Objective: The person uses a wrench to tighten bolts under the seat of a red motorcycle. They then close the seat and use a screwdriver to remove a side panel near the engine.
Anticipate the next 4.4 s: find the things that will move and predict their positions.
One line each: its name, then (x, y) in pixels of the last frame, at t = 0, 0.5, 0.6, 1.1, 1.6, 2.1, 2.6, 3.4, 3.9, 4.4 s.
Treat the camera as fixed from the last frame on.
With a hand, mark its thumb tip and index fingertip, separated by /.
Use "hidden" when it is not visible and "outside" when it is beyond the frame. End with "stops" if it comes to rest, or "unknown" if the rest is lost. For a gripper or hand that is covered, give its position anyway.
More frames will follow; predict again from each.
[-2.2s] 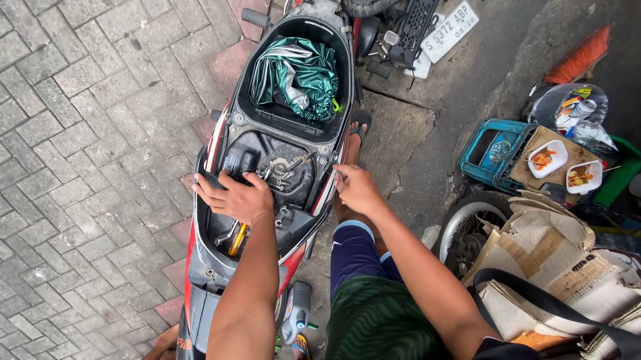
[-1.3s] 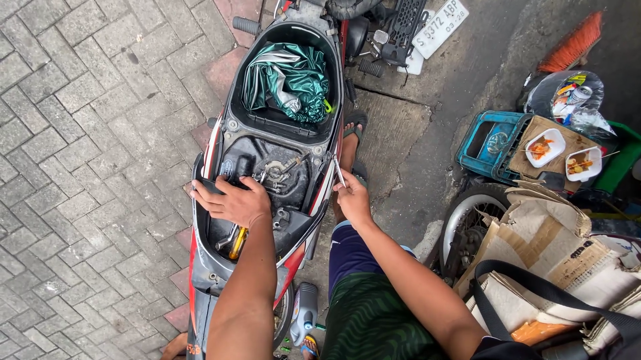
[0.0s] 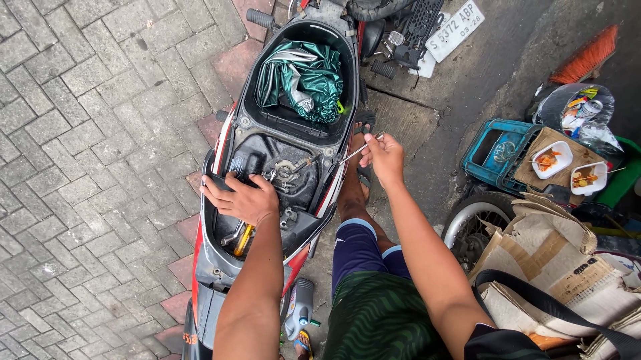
small silver wrench: (360, 150) (350, 132) (345, 143) (353, 179) (363, 154) (354, 153) (363, 172) (355, 175) (350, 179) (349, 177)
right hand: (369, 136)/(369, 141) (344, 133)/(347, 137) (342, 145)/(344, 146) (355, 183)/(354, 184) (373, 149)/(372, 150) (348, 155)/(349, 154) (369, 178)/(368, 175) (342, 159)/(342, 161) stops

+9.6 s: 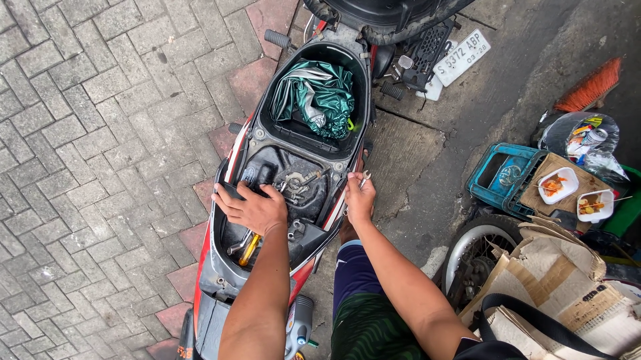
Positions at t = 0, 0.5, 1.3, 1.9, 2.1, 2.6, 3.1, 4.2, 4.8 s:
small silver wrench: (358, 191) (358, 191) (358, 190) (359, 190) (360, 189) (360, 191) (362, 188) (364, 172) (355, 171)

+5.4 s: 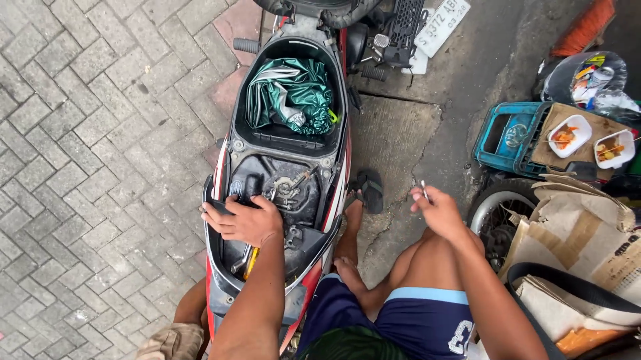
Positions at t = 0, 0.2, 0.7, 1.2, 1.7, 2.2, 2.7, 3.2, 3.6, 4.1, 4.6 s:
small silver wrench: (425, 191) (400, 174) (350, 158) (356, 178) (349, 162) (352, 158) (349, 164) (350, 164) (355, 161) (354, 159) (351, 158)
right hand: (417, 194)/(412, 194) (390, 173)/(386, 172) (340, 165)/(340, 166) (346, 179)/(344, 174) (342, 167)/(346, 171) (344, 171)/(344, 168) (344, 172)/(346, 172) (344, 171)/(346, 172) (344, 170)/(344, 167) stops

